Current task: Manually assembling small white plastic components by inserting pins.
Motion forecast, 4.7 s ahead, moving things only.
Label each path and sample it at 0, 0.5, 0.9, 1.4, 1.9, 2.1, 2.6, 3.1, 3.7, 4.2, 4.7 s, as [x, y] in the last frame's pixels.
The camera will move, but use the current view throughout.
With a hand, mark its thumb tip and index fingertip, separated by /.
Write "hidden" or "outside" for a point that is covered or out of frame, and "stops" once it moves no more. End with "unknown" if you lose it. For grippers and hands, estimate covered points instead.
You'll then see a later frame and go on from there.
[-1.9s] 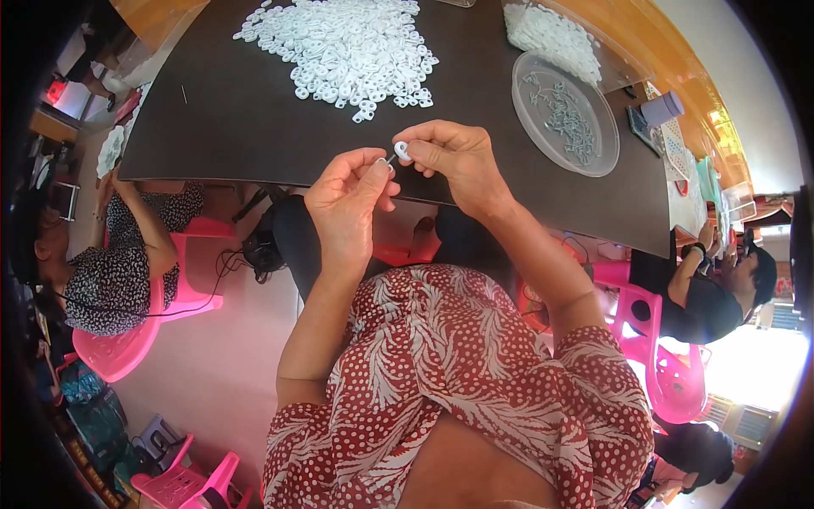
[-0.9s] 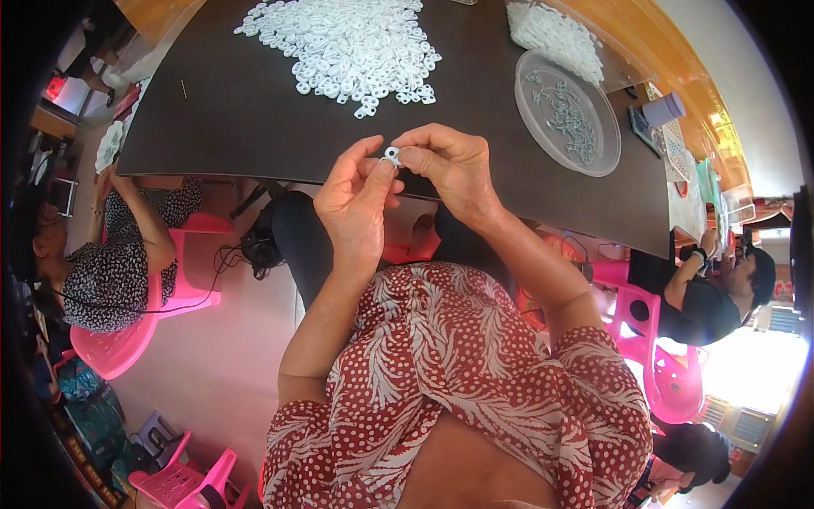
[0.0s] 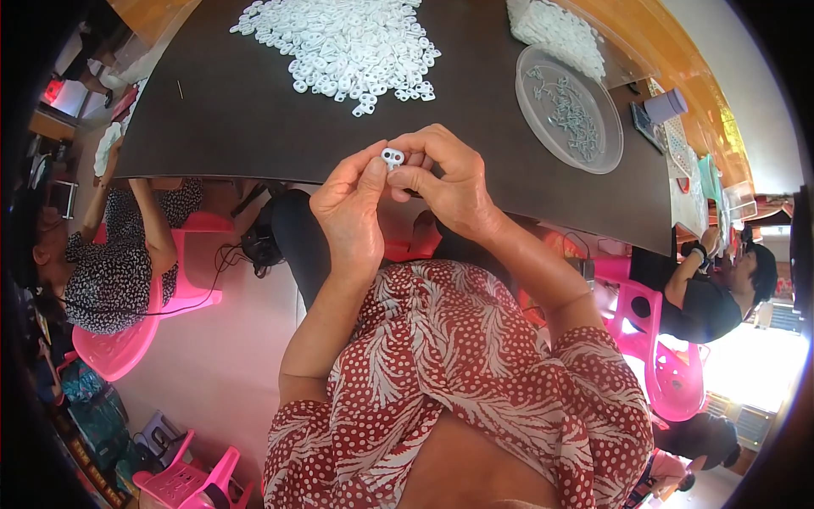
white plastic cord lock shell: [393, 157] [387, 162] [385, 165] [391, 172] [427, 126] hidden hidden hidden hidden hidden hidden
white two-hole plastic insert: [390, 167] [386, 172] [383, 173] [389, 179] [423, 131] hidden hidden hidden hidden hidden hidden
left hand: [378, 159]/[383, 145] [373, 168]/[377, 151] [367, 170]/[373, 160] [369, 177]/[382, 171] [357, 135]/[358, 127] [350, 122]/[348, 111] [354, 116]/[346, 110] [353, 124]/[352, 113] [374, 122]/[373, 123] [381, 136]/[379, 135] unknown
right hand: [396, 174]/[396, 152] [396, 179]/[392, 154] [390, 182]/[391, 157] [389, 176]/[398, 159] [436, 131]/[441, 119] [540, 37]/[544, 27] [604, 1]/outside [527, 91]/[524, 82] [520, 94]/[525, 96] [526, 93]/[527, 91] [529, 98]/[531, 99]

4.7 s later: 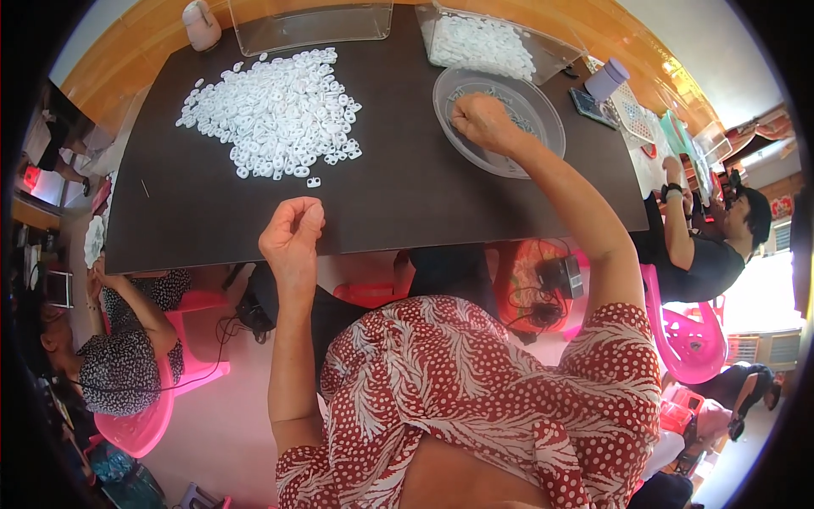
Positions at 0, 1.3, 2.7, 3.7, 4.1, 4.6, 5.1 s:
white two-hole plastic insert: hidden [322, 216] [312, 227] [311, 228] [308, 229] [308, 232] hidden
small metal spring pin: hidden [340, 201] [321, 221] [320, 225] stops
right hand: [460, 121]/[462, 120] [349, 197]/[349, 192] [328, 220]/[331, 219] [326, 225]/[323, 221] stops

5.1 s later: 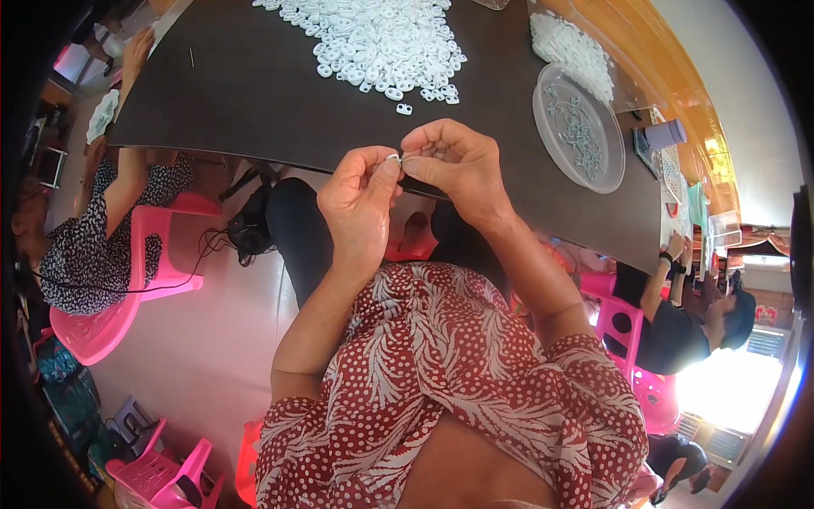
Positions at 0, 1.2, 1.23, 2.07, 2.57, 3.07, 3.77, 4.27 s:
right hand: [408, 161]/[408, 145] [408, 163]/[408, 156] [408, 163]/[407, 155] [411, 160]/[408, 157] [411, 162]/[409, 158] [407, 165]/[405, 161] [402, 165]/[400, 164] [397, 159]/[396, 154]

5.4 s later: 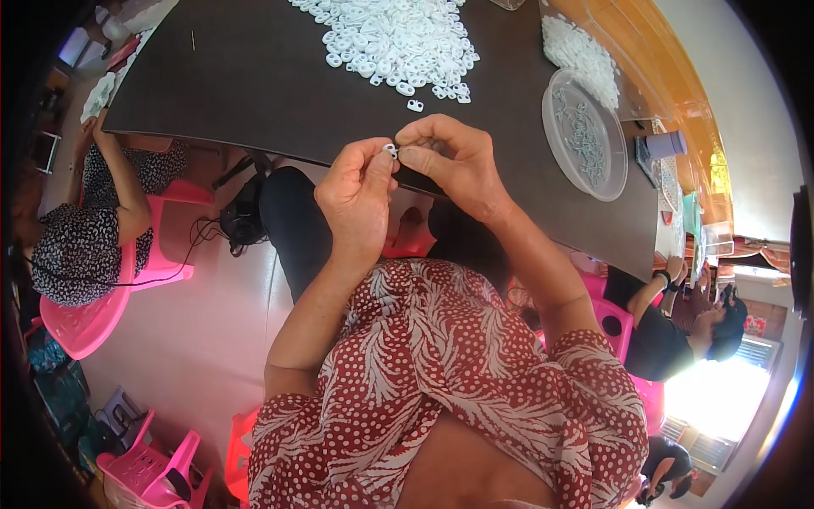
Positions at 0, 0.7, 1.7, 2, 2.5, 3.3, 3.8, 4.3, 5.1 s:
white two-hole plastic insert: [390, 150] [389, 150] [368, 145] [369, 144] [369, 145] [404, 130] [415, 133] [423, 147] [428, 158]
small metal spring pin: [397, 149] [395, 150] [378, 140] [379, 139] [379, 140] [413, 125] [424, 125] [431, 141] [435, 152]
white plastic cord lock shell: hidden hidden hidden hidden hidden [426, 141] [441, 140] [447, 141] [437, 140]
left hand: [387, 151]/[389, 144] [388, 153]/[390, 146] [364, 145]/[368, 137] [365, 146]/[369, 138] [364, 144]/[368, 137] [399, 129]/[401, 122] [412, 133]/[413, 127] [419, 147]/[420, 133] [429, 158]/[423, 136]
right hand: [408, 154]/[405, 143] [403, 153]/[401, 152] [408, 91]/[410, 86] [406, 98]/[409, 94] [405, 98]/[407, 89] [432, 120]/[421, 136] [442, 146]/[436, 134] [459, 142]/[447, 131] [449, 141]/[439, 129]

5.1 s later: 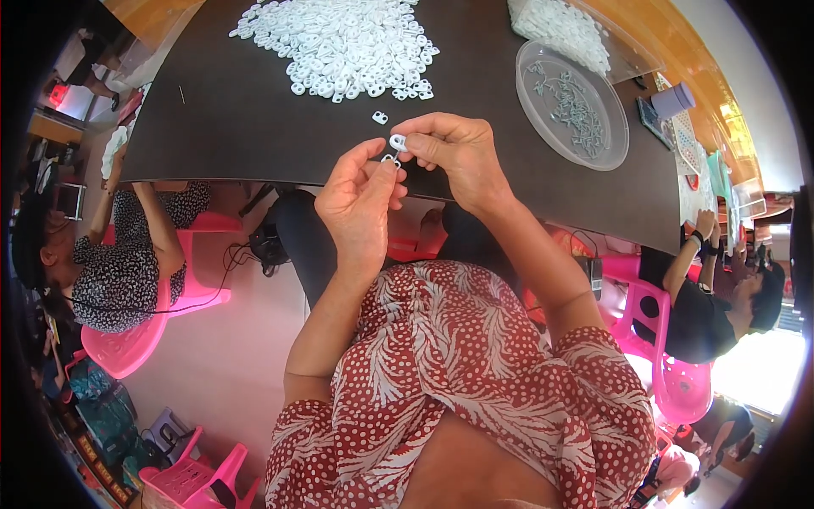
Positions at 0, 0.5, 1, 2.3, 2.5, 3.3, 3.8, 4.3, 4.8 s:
white two-hole plastic insert: [390, 162] [385, 161] [379, 163] [373, 161] [370, 161] [381, 164] [382, 164] [384, 170] [379, 172]
white plastic cord lock shell: [398, 143] [393, 143] [387, 147] [378, 152] [374, 152] [382, 152] [383, 153] [384, 161] [380, 163]
left hand: [390, 161]/[382, 141] [385, 163]/[378, 140] [380, 164]/[373, 141] [371, 163]/[365, 141] [367, 160]/[365, 140] [368, 158]/[372, 143] [370, 160]/[372, 138] [374, 169]/[373, 148] [370, 172]/[369, 151]
right hand: [410, 141]/[399, 131] [401, 141]/[394, 133] [397, 145]/[389, 136] [393, 154]/[381, 147] [383, 171]/[373, 146] [391, 170]/[384, 144] [388, 176]/[385, 147] [394, 178]/[387, 149] [386, 183]/[386, 156]

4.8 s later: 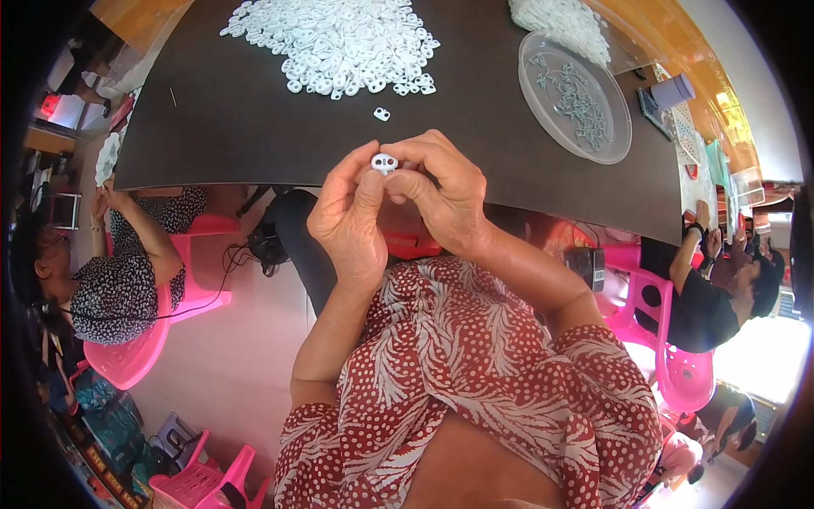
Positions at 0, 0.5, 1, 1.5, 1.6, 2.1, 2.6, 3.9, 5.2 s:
white two-hole plastic insert: [382, 115] [382, 115] [382, 115] [382, 115] [382, 115] [385, 112] hidden hidden [403, 151]
left hand: [374, 172]/[372, 150] [375, 181]/[373, 159] [378, 187]/[377, 167] [370, 171]/[374, 148] [374, 169]/[374, 144] [376, 118]/[378, 105] [377, 124]/[375, 118] unknown
right hand: [391, 183]/[390, 155] [390, 181]/[397, 154] [385, 178]/[390, 160] [391, 174]/[396, 153] [401, 168]/[405, 153] outside [583, 39]/[580, 30] [534, 68]/[531, 67] [429, 146]/[425, 137]

